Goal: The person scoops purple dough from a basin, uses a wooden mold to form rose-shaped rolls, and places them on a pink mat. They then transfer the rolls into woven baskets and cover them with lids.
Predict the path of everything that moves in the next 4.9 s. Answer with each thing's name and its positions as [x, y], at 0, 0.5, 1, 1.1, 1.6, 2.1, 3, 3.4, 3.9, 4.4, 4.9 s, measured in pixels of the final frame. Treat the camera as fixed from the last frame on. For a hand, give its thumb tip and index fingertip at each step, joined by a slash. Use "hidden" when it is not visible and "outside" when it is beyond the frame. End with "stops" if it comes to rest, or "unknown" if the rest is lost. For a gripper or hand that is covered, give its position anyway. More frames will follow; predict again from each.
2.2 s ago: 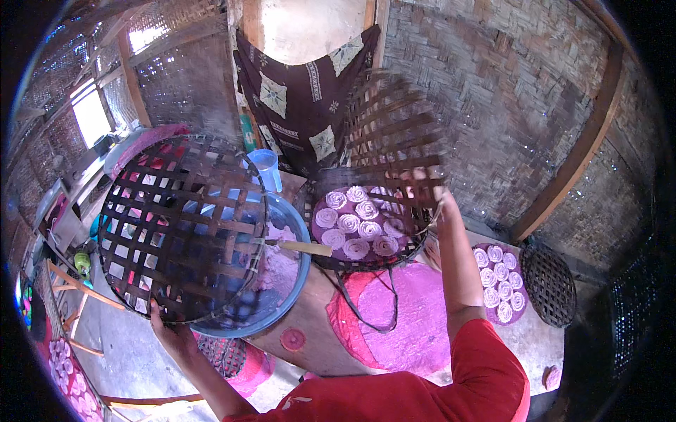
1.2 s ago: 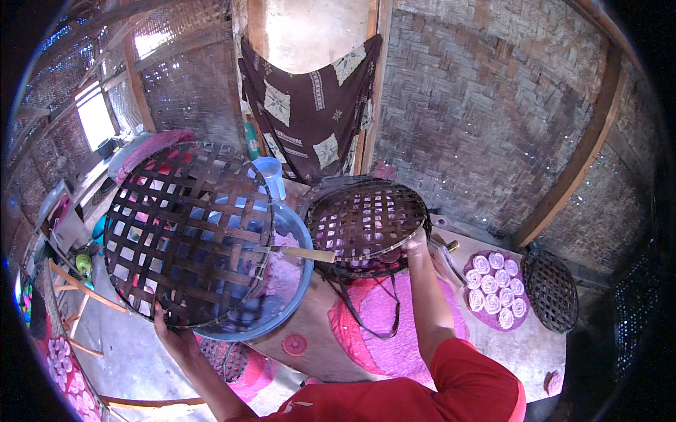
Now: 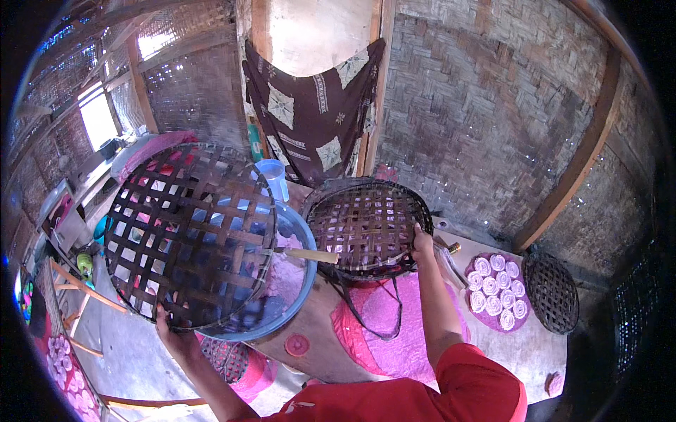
round woven bamboo lid: [190, 235] [199, 235] [217, 247] [217, 245] [221, 243] [226, 243] stops
small red round mold: [297, 345] [297, 345] [297, 345] [297, 345] [297, 345] hidden hidden hidden hidden [431, 231] hidden
left hand: [157, 308]/[154, 291] [161, 304]/[165, 288] [184, 292]/[183, 279] [189, 288]/[192, 277] [200, 304]/[173, 306] [359, 250]/[358, 233] [359, 245]/[376, 221] [356, 236]/[372, 214] stops
right hand: [416, 223]/[409, 223] [386, 236]/[391, 221] [388, 249]/[391, 233] [403, 270]/[405, 255] [517, 323]/[519, 317] [521, 324]/[522, 319] [499, 319]/[500, 312] [322, 334]/[318, 334] [285, 335]/[280, 339] [434, 231]/[435, 230] [418, 219]/[419, 212]

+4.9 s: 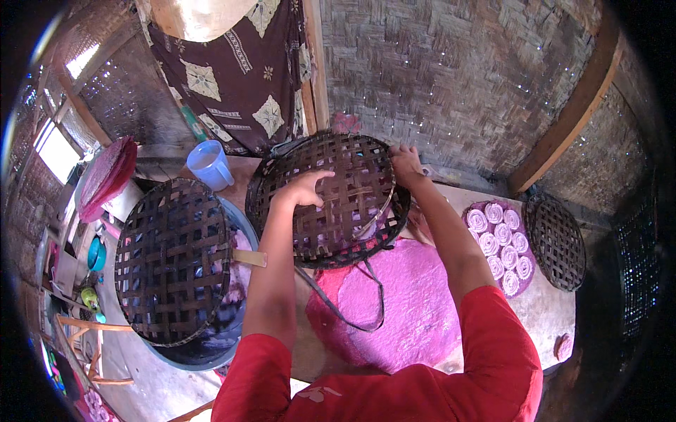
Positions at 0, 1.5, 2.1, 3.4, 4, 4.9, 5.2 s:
purple mat with dough roses: [501, 247] [494, 247] [487, 245] [329, 198] [323, 200] stops
stack of pink mesh mats: [384, 306] [384, 306] [384, 306] [384, 306] [384, 306] [397, 293] [453, 280]
wooden press handle with brass barrel: [432, 219] [432, 219] [432, 219] hidden [432, 217] [547, 290] [569, 291]
wooden press handle with plunger: [426, 228] [426, 228] [426, 228] hidden [426, 227] [554, 285] [576, 287]
left hand: [319, 206]/[332, 175] [468, 239]/[471, 221] [454, 223]/[445, 220] [296, 225]/[279, 214] [325, 287]/[302, 269] [374, 352]/[382, 337] [470, 322]/[463, 319]
right hand: [392, 172]/[393, 163] [527, 271]/[526, 273] [524, 269]/[521, 275] [388, 162]/[391, 157] [441, 243]/[453, 223] [533, 330]/[539, 322] [549, 333]/[555, 325]

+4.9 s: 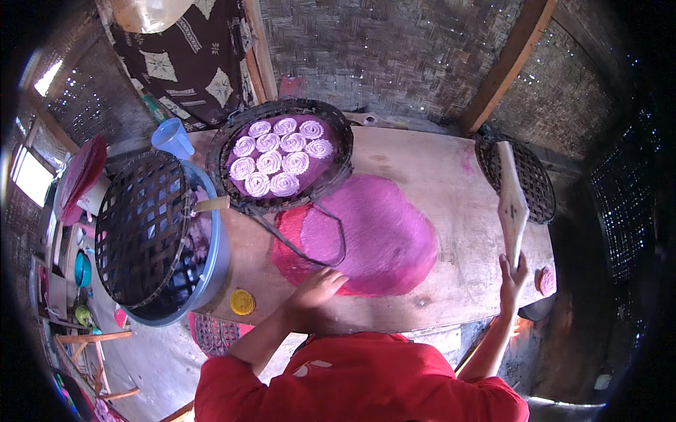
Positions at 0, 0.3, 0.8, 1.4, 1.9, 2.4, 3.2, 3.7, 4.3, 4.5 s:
round woven bamboo lid: [143, 229] [143, 229] [143, 229] [143, 229] [143, 229] [143, 229] [147, 225] [285, 147] [510, 184] [510, 184]
stack of pink mesh mats: [357, 235] [412, 217] [420, 228] [419, 234] stops
wooden press handle with brass barrel: [508, 211] [533, 211] [549, 248] [441, 248] [411, 290] [245, 263] hidden [51, 265] [68, 240] [87, 219]
wooden press handle with plunger: [514, 205] [539, 205] [554, 245] [452, 225] [396, 280] [251, 284] [57, 274] [62, 282] [107, 234] [117, 224]
left hand: [341, 294]/[346, 278] [434, 255]/[428, 254] [421, 276]/[421, 248] [433, 196]/[445, 195] [422, 309]/[422, 312] [270, 298]/[274, 281] unknown
right hand: [502, 255]/[509, 248] [522, 258]/[527, 251] [533, 291]/[538, 283] [480, 279]/[449, 287] [445, 227]/[424, 226] [182, 255]/[158, 249] [179, 178]/[186, 174] [393, 146]/[384, 141] [484, 168]/[483, 168] [301, 173]/[298, 157]

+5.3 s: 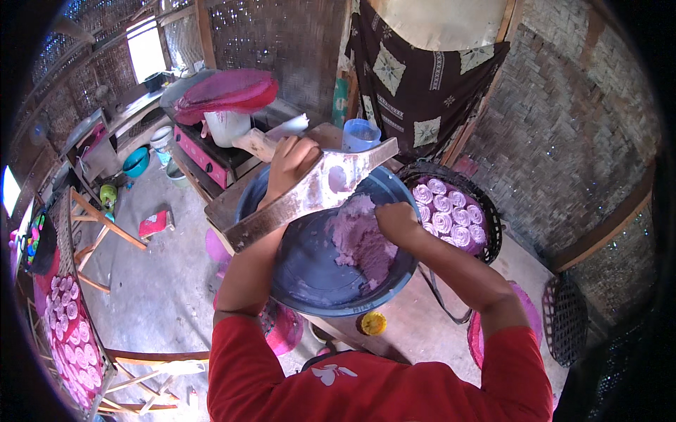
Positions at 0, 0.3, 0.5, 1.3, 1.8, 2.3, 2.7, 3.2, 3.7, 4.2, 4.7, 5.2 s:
wooden press handle with brass barrel: [325, 183] [323, 184] [321, 180] [361, 184] [359, 135] [326, 127] [359, 168] [336, 124] [287, 112] [329, 135] [459, 295] [517, 328]
wooden press handle with plunger: [264, 142] [252, 143] [247, 151] [260, 191] [278, 187] [251, 184] [250, 163] [257, 185] [220, 178] [402, 259] [555, 281] [552, 309]
knife with wooden handle: [393, 248] [388, 255] [384, 260] [407, 196] [403, 129] [377, 181] [413, 181] [379, 140] [372, 176] [418, 232] stops
left hand: [323, 163]/[315, 156] [315, 161]/[309, 156] [318, 164]/[309, 156] [376, 184]/[369, 173] [374, 139]/[366, 127] [347, 134]/[333, 125] [367, 166]/[356, 153] [352, 129]/[339, 117] [306, 108]/[293, 95] [344, 146]/[348, 154] [478, 304]/[476, 289] [518, 347]/[532, 337]
right hand: [385, 221]/[384, 221] [377, 246]/[376, 244] [400, 256]/[395, 255] [440, 224]/[428, 199] [425, 210]/[424, 180] [415, 235]/[399, 216] [439, 218]/[428, 187] [404, 215]/[406, 176] [406, 218]/[395, 199] [440, 243]/[378, 255] [538, 330]/[552, 290] [552, 353]/[555, 314]

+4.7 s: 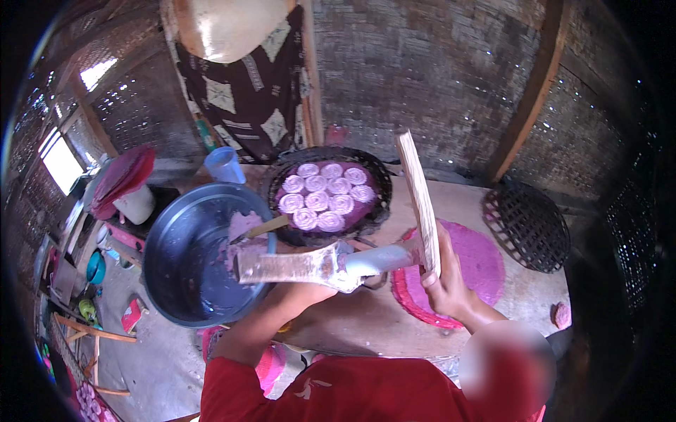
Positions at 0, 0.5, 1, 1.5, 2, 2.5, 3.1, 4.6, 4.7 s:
wooden press handle with brass barrel: [322, 268] [424, 274] [481, 253] [445, 271] [453, 267] [460, 265] [448, 279] [476, 282] [475, 279]
wooden press handle with plunger: [420, 209] [453, 238] [514, 227] [460, 256] [469, 251] [474, 251] [455, 261] [489, 271] [488, 268]
left hand: [351, 269]/[342, 255] [439, 294]/[453, 276] [454, 159]/[484, 146] [399, 211]/[419, 210] [395, 199]/[420, 199] [401, 199]/[425, 200] [392, 213]/[403, 213] [426, 215]/[446, 220] [426, 213]/[447, 219]
right hand: [418, 276]/[430, 219] [479, 290]/[471, 239] [525, 257]/[470, 305] [482, 261]/[465, 284] [493, 257]/[482, 284] [498, 261]/[488, 289] [473, 272]/[447, 284] [508, 280]/[492, 311] [509, 279]/[493, 310]

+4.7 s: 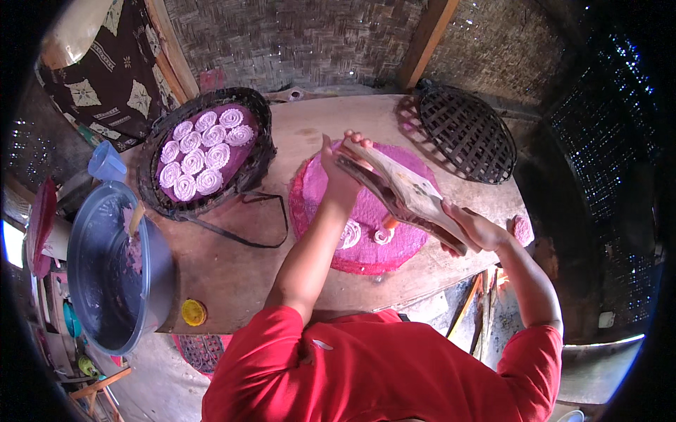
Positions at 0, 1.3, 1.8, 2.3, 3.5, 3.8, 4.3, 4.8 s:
wooden press handle with brass barrel: [397, 207] [383, 218] [383, 219] [396, 203] [433, 195] [416, 203] [440, 214] [433, 212]
wooden press handle with plunger: [412, 191] [401, 208] [403, 206] [416, 193] [447, 188] [430, 199] [453, 207] [453, 204]
left hand: [318, 135]/[343, 137] [315, 142]/[326, 149] [305, 126]/[313, 138] [327, 109]/[352, 123] [363, 125]/[382, 135] [362, 129]/[373, 140] [388, 129]/[391, 142] [377, 109]/[378, 127]
right hand: [444, 203]/[431, 243] [424, 218]/[396, 233] [399, 233]/[387, 233] [454, 203]/[426, 223] [472, 196]/[471, 230] [460, 208]/[460, 244] [488, 211]/[455, 230] [460, 215]/[441, 205]

